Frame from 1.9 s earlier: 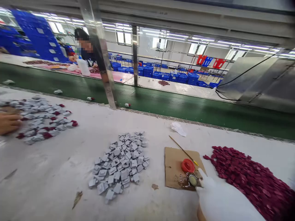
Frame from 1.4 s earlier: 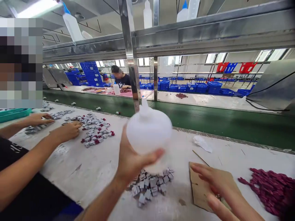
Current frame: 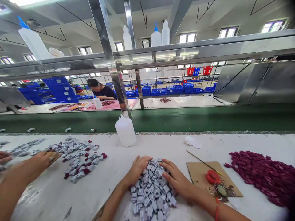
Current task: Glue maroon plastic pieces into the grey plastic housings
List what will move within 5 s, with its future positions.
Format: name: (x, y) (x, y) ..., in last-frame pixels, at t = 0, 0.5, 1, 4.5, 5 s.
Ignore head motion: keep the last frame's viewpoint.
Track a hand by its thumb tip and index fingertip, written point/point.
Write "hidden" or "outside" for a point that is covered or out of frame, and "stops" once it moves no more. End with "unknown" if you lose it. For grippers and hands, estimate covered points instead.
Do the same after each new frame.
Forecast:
pile of grey plastic housings: (152, 189) (155, 188) (158, 186) (155, 183) (155, 183)
maroon plastic piece: hidden hidden outside (223, 187) (222, 187)
right hand: (163, 172)/(159, 164) outside outside (234, 195)/(221, 182) (233, 195)/(220, 182)

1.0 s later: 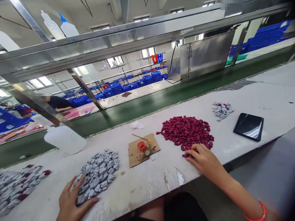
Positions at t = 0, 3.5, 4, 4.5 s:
maroon plastic piece: (186, 155) (143, 150) stops
right hand: (186, 157)/(185, 154) (149, 152)/(139, 147) stops

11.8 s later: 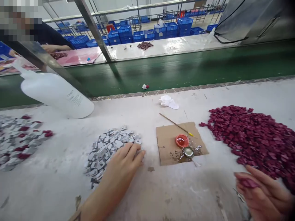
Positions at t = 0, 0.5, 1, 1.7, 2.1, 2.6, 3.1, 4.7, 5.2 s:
grey plastic housing: hidden hidden (157, 183) (170, 201) (172, 200) (169, 193) (166, 192) (141, 79) (141, 79)
maroon plastic piece: (248, 183) (207, 167) (207, 157) (193, 154) (189, 153) (191, 166) (159, 187) (145, 78) (145, 78)
right hand: (244, 184)/(240, 172) (212, 172)/(210, 164) (210, 163)/(211, 157) (199, 160)/(193, 154) (198, 158)/(186, 154) (201, 174)/(193, 167) (187, 210)/(178, 204) unknown

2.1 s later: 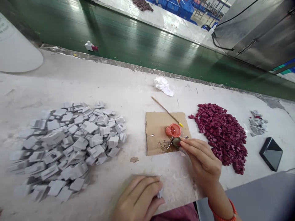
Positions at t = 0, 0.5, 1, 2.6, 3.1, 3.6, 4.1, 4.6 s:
grey plastic housing: (159, 193) (158, 187) (156, 185) (164, 14) stops
maroon plastic piece: (181, 143) (185, 158) (158, 188) (171, 15) stops
grey plastic housing: hidden hidden hidden hidden (122, 139) (166, 184) (158, 193) (159, 188)
maroon plastic piece: hidden hidden hidden hidden (213, 166) (210, 167) (182, 143) (179, 143)
left hand: (160, 197)/(162, 188) (157, 192)/(160, 187) (155, 191)/(158, 186) (132, 78)/(130, 72) (116, 149)/(125, 135) (173, 193)/(167, 178) (169, 194)/(167, 186) (158, 194)/(166, 175)
right hand: (187, 148)/(180, 144) (189, 164)/(189, 159) (171, 197)/(165, 195) unknown

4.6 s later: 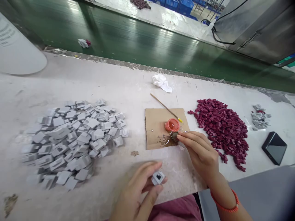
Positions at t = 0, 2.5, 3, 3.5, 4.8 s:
grey plastic housing: (158, 178) (140, 48) stops
maroon plastic piece: (178, 137) hidden (132, 47) stops
maroon plastic piece: hidden hidden (212, 155) (184, 138) (166, 178)
left hand: (157, 184)/(165, 166) (114, 149)/(119, 144) unknown

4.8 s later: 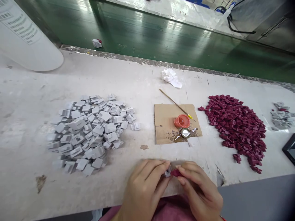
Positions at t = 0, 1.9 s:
grey plastic housing: (167, 172) (158, 47)
maroon plastic piece: (176, 173) (161, 41)
left hand: (167, 173)/(171, 166) (164, 56)/(162, 49)

